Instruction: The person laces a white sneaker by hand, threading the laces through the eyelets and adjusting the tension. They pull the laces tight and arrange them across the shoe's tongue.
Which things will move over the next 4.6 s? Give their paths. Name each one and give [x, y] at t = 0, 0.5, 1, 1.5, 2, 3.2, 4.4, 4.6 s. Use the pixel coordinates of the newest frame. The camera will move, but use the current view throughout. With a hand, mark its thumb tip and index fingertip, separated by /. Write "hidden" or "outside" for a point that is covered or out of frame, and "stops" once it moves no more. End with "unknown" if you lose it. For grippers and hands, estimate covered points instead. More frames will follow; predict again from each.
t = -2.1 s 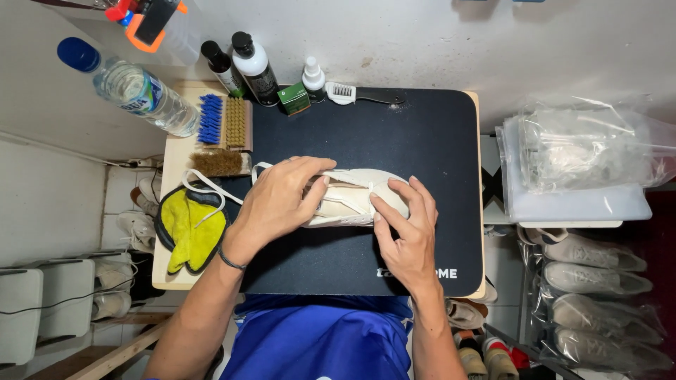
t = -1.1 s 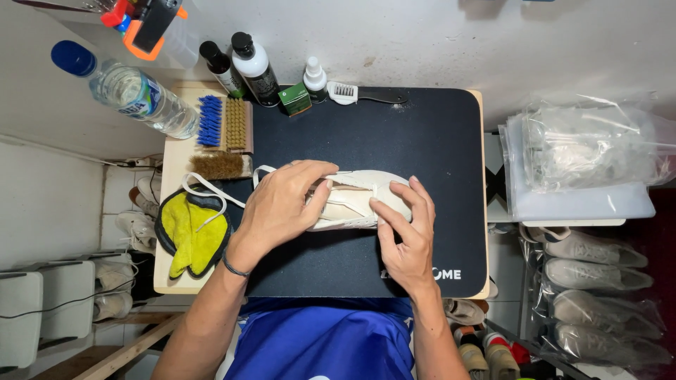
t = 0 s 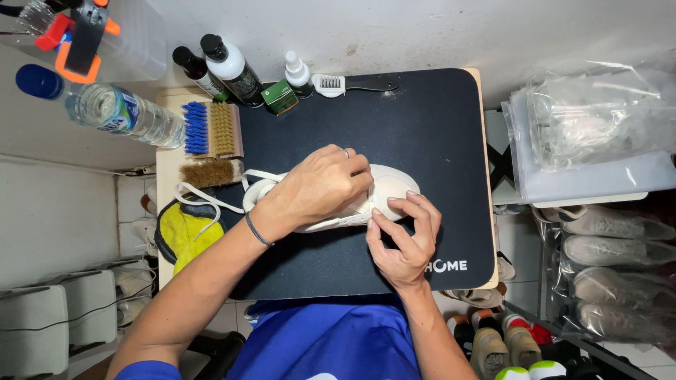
white sneaker: [336, 201] [334, 201] [332, 199] [332, 198] [331, 197] [310, 203] [320, 209] [319, 218]
white shoelace: [217, 202] [213, 203] [321, 200] [313, 196] [308, 194] [302, 167] [292, 160] [275, 167]
left hand: [364, 186]/[363, 185] [363, 182]/[361, 185] [305, 175]/[305, 167] [294, 196]/[290, 193] [287, 193]/[293, 190] [307, 185]/[318, 182] [294, 174]/[293, 198] [287, 177]/[287, 207]
right hand: [373, 217]/[373, 214] [379, 217]/[381, 218] [387, 201]/[408, 188] [380, 198]/[407, 175] [412, 185]/[415, 169] [326, 166]/[322, 174] [320, 228]/[350, 241] [322, 245]/[347, 254]

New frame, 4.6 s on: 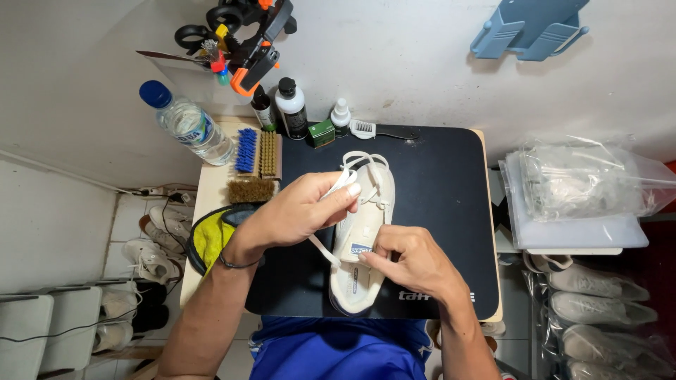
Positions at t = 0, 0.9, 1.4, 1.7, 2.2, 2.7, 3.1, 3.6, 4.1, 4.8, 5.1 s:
white shoelace: [345, 179] [377, 156] [371, 166] [370, 167] [385, 162] [388, 163] [390, 166] [393, 152] [383, 151] [395, 152] [381, 145]
left hand: [357, 188]/[352, 213] [354, 153]/[364, 178] [377, 155]/[388, 162] [374, 160]/[380, 168] [386, 160]/[389, 150] [390, 149]/[392, 139] [389, 151]/[397, 143] [394, 164]/[403, 170] [380, 163]/[390, 159] [380, 173]/[392, 173] [382, 160]/[394, 160]
right hand: [365, 255]/[387, 264] [424, 177]/[439, 140] [380, 178]/[366, 173] [370, 179]/[360, 176] [376, 170]/[377, 171] [378, 153]/[382, 151] [380, 150]/[385, 151] [398, 131]/[393, 140] [407, 121]/[384, 146] [416, 124]/[405, 127] [378, 147]/[373, 140]

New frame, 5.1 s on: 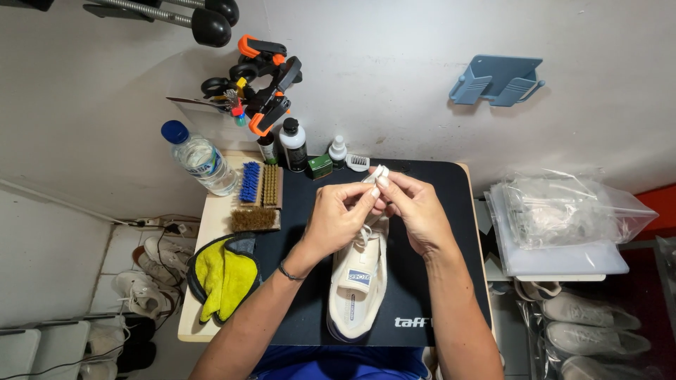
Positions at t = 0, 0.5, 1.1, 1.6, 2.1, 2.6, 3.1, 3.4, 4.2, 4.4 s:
white shoelace: [378, 177] [397, 187] [382, 178] [396, 182] [395, 164] [397, 180] [406, 164] [398, 173] [406, 180] [401, 178]
left hand: [380, 190]/[390, 190] [383, 203]/[396, 202] [380, 182]/[393, 178] [390, 192]/[403, 190] [397, 166]/[409, 163] [392, 190]/[405, 191] [403, 170]/[415, 171] [404, 167]/[416, 166] [399, 205]/[405, 200] [387, 194]/[397, 191]
right hand: [376, 179]/[371, 173] [411, 165]/[406, 174] [388, 177]/[383, 196] [402, 166]/[397, 175] [418, 152]/[397, 171] [403, 166]/[395, 175] [425, 149]/[413, 148] [408, 156]/[393, 168] [423, 149]/[419, 148] [423, 153]/[416, 148]

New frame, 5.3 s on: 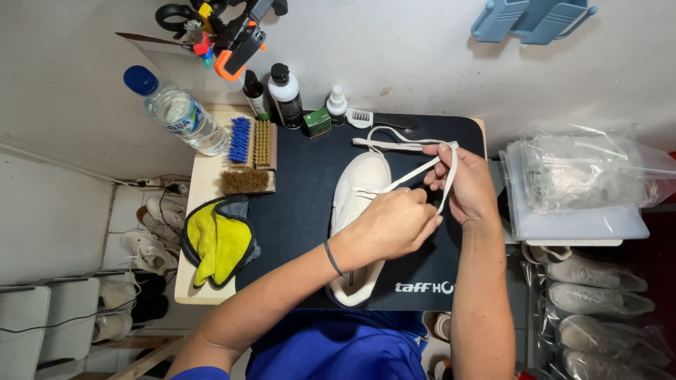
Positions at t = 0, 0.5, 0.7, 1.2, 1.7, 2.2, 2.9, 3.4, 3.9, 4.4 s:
white sneaker: [357, 229] [357, 229] [360, 226] [347, 214] [346, 214] [343, 222] [338, 216] stops
white shoelace: [433, 161] [425, 177] [435, 183] [425, 201] [398, 196] [392, 177] [406, 163] [373, 177] [368, 171] [368, 169]
left hand: [434, 216]/[422, 224] [366, 193]/[371, 180] [352, 233]/[328, 199] [318, 210]/[313, 207] [322, 197]/[328, 178] [380, 195]/[386, 172] [378, 171]/[379, 176] [363, 146]/[368, 169] [347, 140]/[357, 165] [353, 146]/[366, 169]
right hand: [439, 145]/[428, 149] [452, 173]/[463, 163] [487, 177]/[497, 169] [443, 234]/[438, 233] [394, 205]/[390, 198] [392, 166]/[399, 154] [436, 154]/[436, 144] [381, 169]/[377, 166] [377, 187]/[381, 177] [372, 185]/[380, 164]

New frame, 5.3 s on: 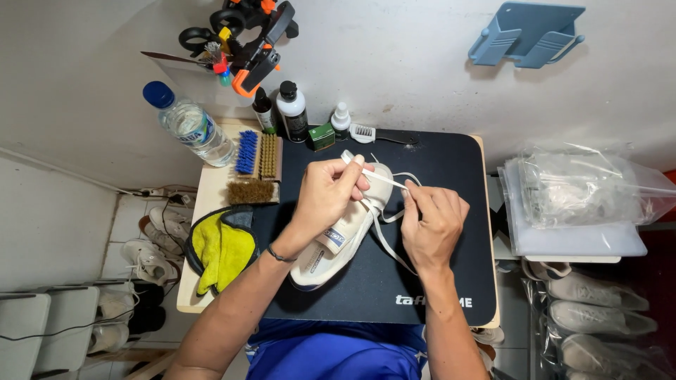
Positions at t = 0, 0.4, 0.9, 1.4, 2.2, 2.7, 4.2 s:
white shoelace: [384, 179] [386, 179] [374, 191] [373, 192] [359, 189] [361, 199] [357, 200]
left hand: [361, 159]/[371, 184] [346, 152]/[354, 174] [367, 175]/[373, 189] [373, 184]/[378, 182] [353, 190]/[347, 182] [345, 201]/[349, 195] [346, 195]/[349, 197]
right hand: [407, 190]/[407, 185] [435, 200]/[436, 194] [386, 188]/[382, 208] [371, 192]/[365, 200] [360, 185]/[358, 187] [368, 201]/[368, 203] [359, 205]/[365, 212]

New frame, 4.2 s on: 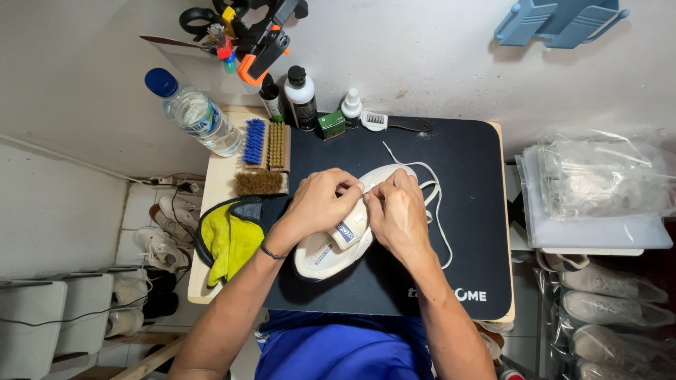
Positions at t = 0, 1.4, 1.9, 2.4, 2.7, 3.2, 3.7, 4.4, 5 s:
white shoelace: [368, 192] [356, 182] [352, 178] stops
left hand: [357, 188]/[360, 189] [326, 151]/[332, 163] [331, 154]/[340, 165] [338, 157]/[342, 166] [352, 174]/[354, 168] [342, 168]/[348, 169] [342, 164]/[346, 170] [356, 180]/[358, 173] [343, 167]/[349, 168]
right hand: [369, 198]/[375, 205] [384, 191]/[372, 189] [385, 192]/[374, 190] [394, 186]/[379, 189] [395, 188]/[380, 188] [392, 191]/[382, 191] [397, 189]/[381, 190] [400, 189]/[383, 188] [392, 192]/[381, 191]

